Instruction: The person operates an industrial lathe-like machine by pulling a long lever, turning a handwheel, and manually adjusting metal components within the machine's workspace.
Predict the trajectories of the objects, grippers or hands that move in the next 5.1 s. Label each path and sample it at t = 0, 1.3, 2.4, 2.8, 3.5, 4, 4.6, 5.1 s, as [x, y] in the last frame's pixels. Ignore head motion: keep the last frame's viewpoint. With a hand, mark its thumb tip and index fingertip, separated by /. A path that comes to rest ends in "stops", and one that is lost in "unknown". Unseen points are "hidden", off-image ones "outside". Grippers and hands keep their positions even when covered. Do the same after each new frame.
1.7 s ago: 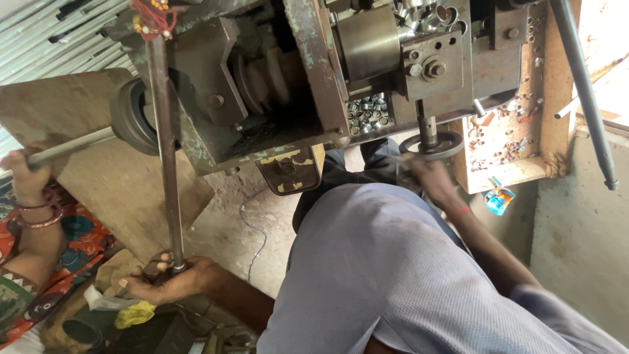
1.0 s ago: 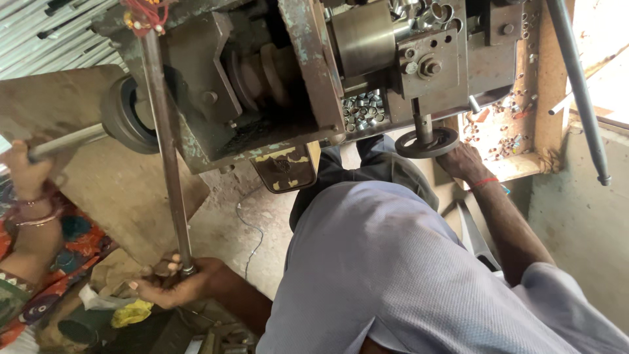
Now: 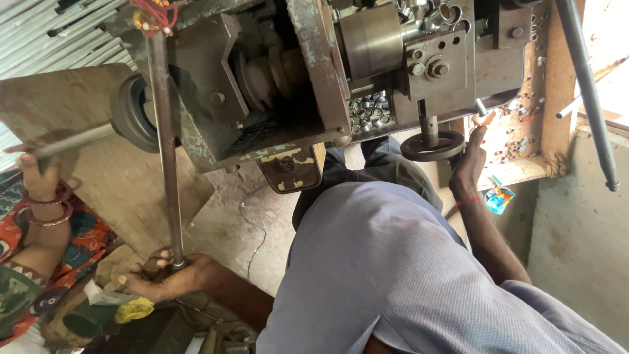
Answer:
left hand: [159, 256]/[128, 276] [127, 282]/[126, 265] [138, 281]/[119, 268] [139, 276]/[126, 266] [147, 275]/[128, 268] [156, 268]/[126, 270] [136, 278]/[122, 271] [158, 269]/[128, 271]
right hand: [489, 125]/[446, 138] [434, 149]/[431, 148] [437, 144]/[424, 149] [488, 118]/[446, 129] [477, 125]/[438, 135] [439, 150]/[430, 149] [410, 154]/[414, 154] [433, 150]/[426, 146]

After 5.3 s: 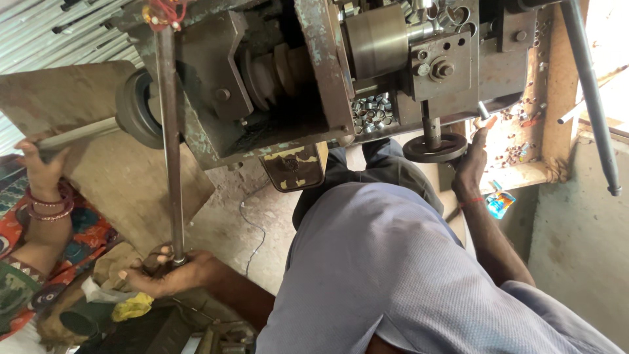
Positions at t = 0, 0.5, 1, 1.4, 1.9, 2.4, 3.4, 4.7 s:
left hand: [160, 266]/[130, 268] [152, 262]/[125, 268] [139, 277]/[120, 265] [131, 282]/[118, 264] [168, 252]/[137, 276] [161, 251]/[131, 273] [158, 252]/[126, 274] [158, 254]/[121, 270]
right hand: [488, 127]/[451, 134] [487, 119]/[440, 130] [434, 142]/[423, 153] [436, 160]/[429, 163] [412, 158]/[412, 147] [426, 153]/[416, 159] [492, 116]/[442, 129] [419, 160]/[410, 159]

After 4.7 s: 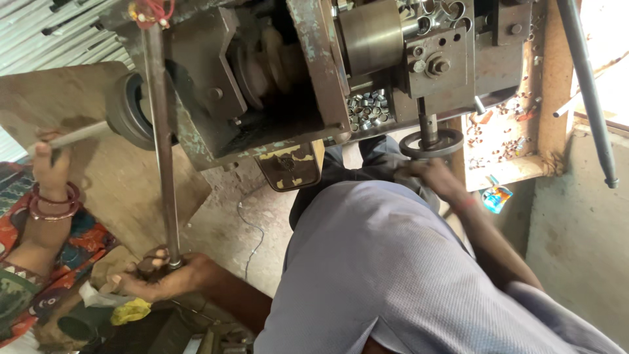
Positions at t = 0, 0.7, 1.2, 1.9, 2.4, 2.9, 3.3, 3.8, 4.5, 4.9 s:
left hand: [155, 258]/[117, 274] [139, 280]/[122, 270] [132, 287]/[118, 267] [155, 272]/[126, 272] [161, 260]/[131, 276] [148, 268]/[121, 267] [128, 283]/[119, 266] [130, 282]/[131, 264] [124, 280]/[130, 264] [156, 266]/[132, 272]
right hand: [416, 157]/[408, 156] [489, 123]/[447, 133] [484, 113]/[436, 128] [416, 145]/[409, 143] [414, 140]/[416, 138] [432, 151]/[422, 142] [477, 129]/[444, 132] [481, 113]/[436, 127] [416, 145]/[413, 146] [419, 146]/[418, 142]

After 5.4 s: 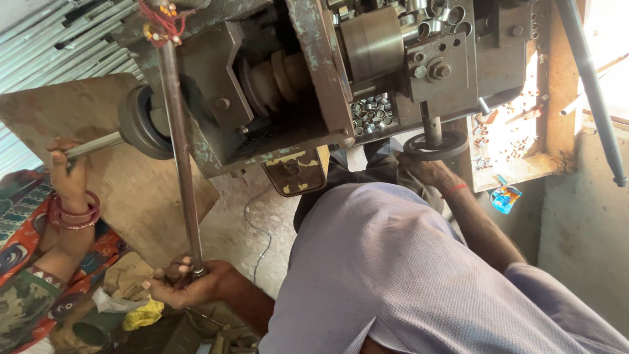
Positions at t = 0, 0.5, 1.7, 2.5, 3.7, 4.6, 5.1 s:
left hand: [157, 285]/[152, 273] [136, 287]/[145, 269] [141, 290]/[138, 269] [154, 281]/[138, 273] [136, 288]/[141, 270] [139, 290]/[143, 269] [141, 290]/[141, 270]
right hand: [390, 151]/[395, 159] [442, 153]/[435, 147] [486, 113]/[441, 129] [442, 149]/[433, 151] [466, 135]/[439, 146] [491, 113]/[441, 125] [417, 147]/[414, 146]

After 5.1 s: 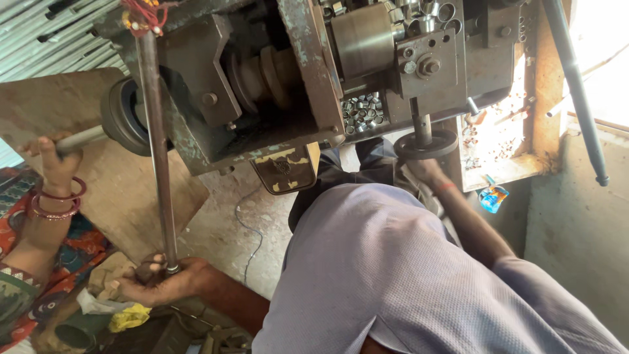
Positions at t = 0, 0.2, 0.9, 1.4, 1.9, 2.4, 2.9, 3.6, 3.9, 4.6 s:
long steel lever with red thread: [159, 152] [158, 153] [161, 153] [163, 156] [163, 157] [160, 154] [158, 153] [159, 155] [161, 153] [173, 140]
left hand: [126, 291]/[126, 270] [128, 292]/[124, 272] [121, 288]/[130, 270] [144, 275]/[118, 277] [121, 289]/[138, 271] [148, 273]/[123, 274] [121, 288]/[122, 270] [119, 284]/[127, 269] [145, 271]/[130, 268] [158, 264]/[155, 252]
right hand: [408, 146]/[405, 145] [430, 154]/[421, 150] [416, 161]/[402, 166] [463, 132]/[434, 140] [482, 115]/[447, 122] [476, 113]/[433, 125] [473, 109]/[428, 125] [426, 158]/[417, 157] [422, 146]/[417, 140] [487, 88]/[488, 83]

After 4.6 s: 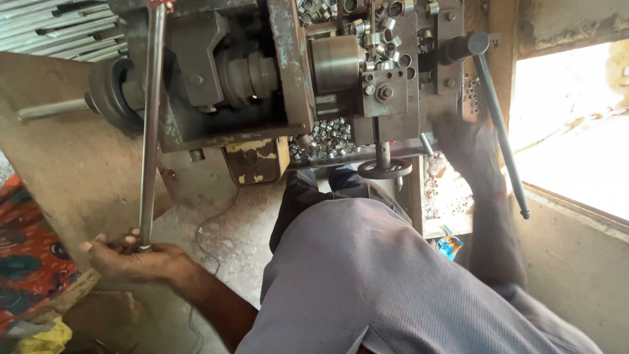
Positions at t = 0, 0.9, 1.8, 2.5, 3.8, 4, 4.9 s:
long steel lever with red thread: [150, 128] [152, 126] [161, 128] [165, 131] [164, 130] [163, 128] [157, 129]
left hand: [99, 247]/[99, 237] [96, 239]/[117, 230] [113, 237]/[130, 230] [120, 237]/[141, 234] [126, 237]/[147, 237] [123, 238]/[145, 236] [122, 239]/[141, 234]
right hand: [438, 130]/[440, 128] [418, 82]/[435, 49] [377, 49]/[371, 17] [373, 48]/[370, 29] unknown

